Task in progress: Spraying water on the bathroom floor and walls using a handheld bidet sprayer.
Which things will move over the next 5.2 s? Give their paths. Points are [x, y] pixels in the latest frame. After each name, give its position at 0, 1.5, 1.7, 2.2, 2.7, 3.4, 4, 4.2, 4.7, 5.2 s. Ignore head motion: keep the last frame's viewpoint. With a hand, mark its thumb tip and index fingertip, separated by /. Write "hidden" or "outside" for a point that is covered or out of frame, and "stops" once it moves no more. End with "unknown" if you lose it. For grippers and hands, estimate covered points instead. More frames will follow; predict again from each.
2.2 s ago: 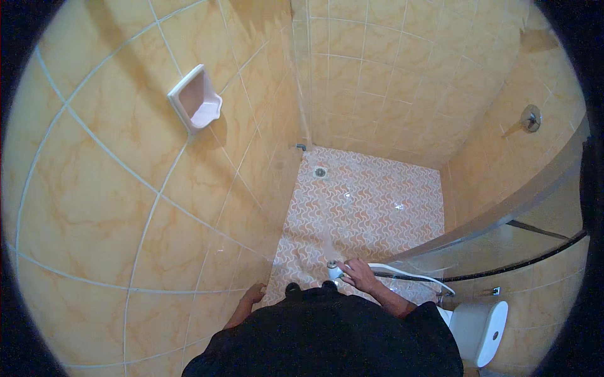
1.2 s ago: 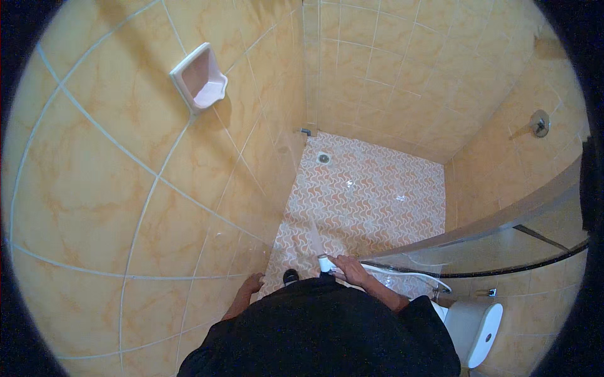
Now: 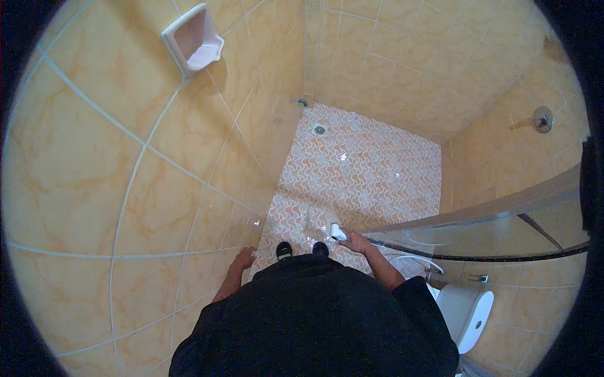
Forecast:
white handheld bidet sprayer: [338, 234] [334, 239] [332, 241] [329, 243] [329, 241] [344, 232] [352, 225] [354, 224] [359, 222] [356, 216]
left hand: [255, 259]/[255, 251] [256, 264]/[255, 255] [256, 264]/[255, 255] [256, 265]/[256, 255] [257, 264]/[256, 255] [257, 264]/[256, 255] [256, 265]/[255, 256] [259, 263]/[258, 254] [269, 257]/[269, 248] [265, 235]/[267, 227]
right hand: [337, 243]/[340, 229] [336, 249]/[336, 237] [334, 250]/[333, 238] [333, 252]/[330, 240] [331, 250]/[328, 237] [344, 239]/[346, 231] [348, 231]/[355, 225] [351, 230]/[358, 224] [354, 229]/[361, 221] [353, 224]/[360, 214]

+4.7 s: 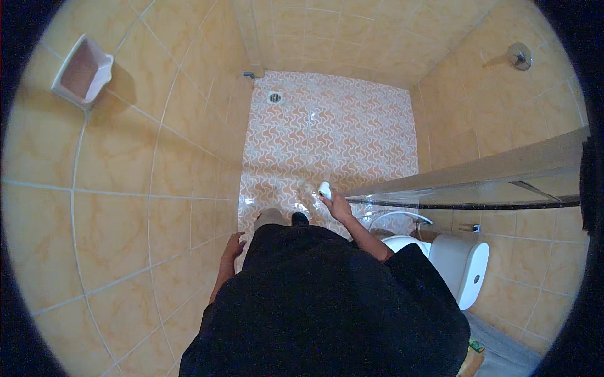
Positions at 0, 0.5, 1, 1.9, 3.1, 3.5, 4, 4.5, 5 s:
white handheld bidet sprayer: [326, 190] [320, 185] [320, 173] [343, 163] [357, 171] [356, 170] [363, 172] [365, 173] [357, 171]
left hand: [245, 243]/[242, 233] [236, 221]/[236, 212] [232, 188]/[235, 179] [226, 170]/[230, 163] [237, 170]/[241, 162] [237, 169]/[242, 162] [234, 168]/[239, 161] stops
right hand: [322, 199]/[329, 189] [317, 195]/[325, 182] [316, 182]/[325, 173] [336, 169]/[349, 167] [348, 174]/[362, 177] [346, 173]/[363, 176] [350, 173]/[367, 179] [353, 174]/[369, 180] [348, 174]/[363, 178]

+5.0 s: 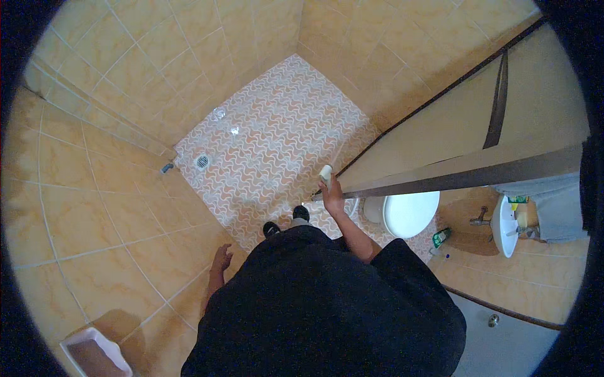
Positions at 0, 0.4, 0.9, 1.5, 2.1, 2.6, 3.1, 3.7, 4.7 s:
white handheld bidet sprayer: [326, 174] [322, 182] [319, 186] [311, 190] [294, 202] [297, 199] [299, 194] [297, 194] [295, 200]
left hand: [232, 255]/[229, 245] [238, 251]/[235, 241] [237, 253]/[234, 243] [238, 253]/[235, 243] [253, 211]/[252, 205] [281, 165]/[282, 163] [238, 214]/[235, 206] [240, 256]/[236, 250] [235, 258]/[232, 252]
right hand: [322, 185]/[334, 174] [320, 192]/[329, 181] [317, 195]/[327, 184] [310, 199]/[316, 187] [301, 213]/[299, 199] [305, 211]/[301, 193] [303, 205]/[302, 189] [301, 206]/[301, 187] [301, 212]/[301, 193]

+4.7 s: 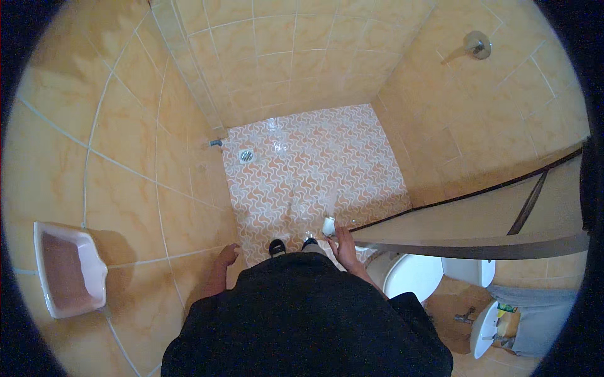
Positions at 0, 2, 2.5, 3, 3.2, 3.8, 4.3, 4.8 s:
white handheld bidet sprayer: [329, 228] [382, 225] [363, 220] [356, 230] [347, 228] [351, 236] [345, 240] [342, 247]
left hand: [239, 254]/[238, 247] [241, 240]/[242, 234] [241, 245]/[241, 238] [251, 251]/[252, 244] [253, 251]/[253, 245] [254, 258]/[254, 251] [255, 258]/[255, 251] [259, 258]/[258, 250]
right hand: [329, 241]/[338, 225] [370, 230]/[389, 227] [357, 231]/[374, 219] [351, 243]/[366, 229] [351, 244]/[366, 229] [349, 249]/[362, 231] [347, 251]/[356, 233] [344, 257]/[350, 243]

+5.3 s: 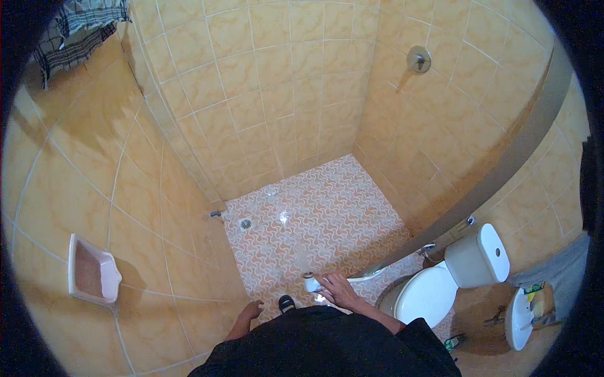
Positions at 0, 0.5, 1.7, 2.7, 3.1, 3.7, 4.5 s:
white handheld bidet sprayer: [312, 284] [312, 280] [314, 288] [319, 290] [320, 289] [328, 284] [334, 288]
right hand: [321, 293]/[318, 277] [321, 292]/[317, 274] [323, 297]/[318, 282] [325, 300]/[319, 286] [326, 299]/[322, 286] [331, 294]/[330, 280] [336, 298]/[338, 284]

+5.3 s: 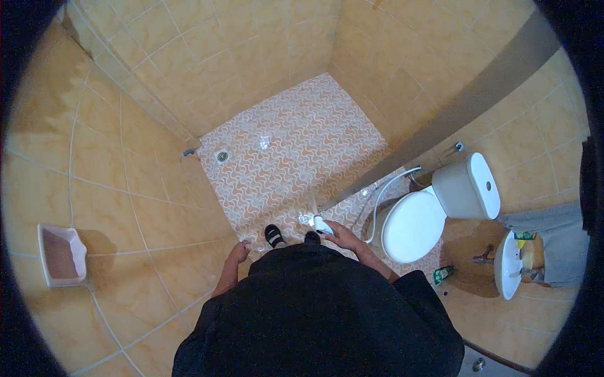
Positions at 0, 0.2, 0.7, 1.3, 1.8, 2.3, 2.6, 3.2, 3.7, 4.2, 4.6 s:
white handheld bidet sprayer: [322, 225] [319, 229] [299, 233] [303, 245] [313, 270] [324, 275] [330, 270] [341, 280] [349, 289] [377, 280] [381, 283]
left hand: [250, 250]/[249, 243] [252, 251]/[252, 244] [257, 224]/[256, 221] [245, 215]/[239, 213] [272, 305]/[266, 300] [287, 328]/[282, 325] [301, 322]/[294, 320] [330, 334]/[324, 333] [320, 332]/[314, 330] [311, 332]/[305, 329] [313, 332]/[306, 329]
right hand: [324, 237]/[324, 222] [321, 239]/[319, 225] [310, 243]/[300, 229] [312, 255]/[302, 240] [324, 276]/[311, 263] [336, 278]/[321, 269] [342, 274]/[328, 264] [354, 282]/[339, 275] [363, 288]/[348, 281] [388, 282]/[378, 274] [391, 285]/[382, 277]

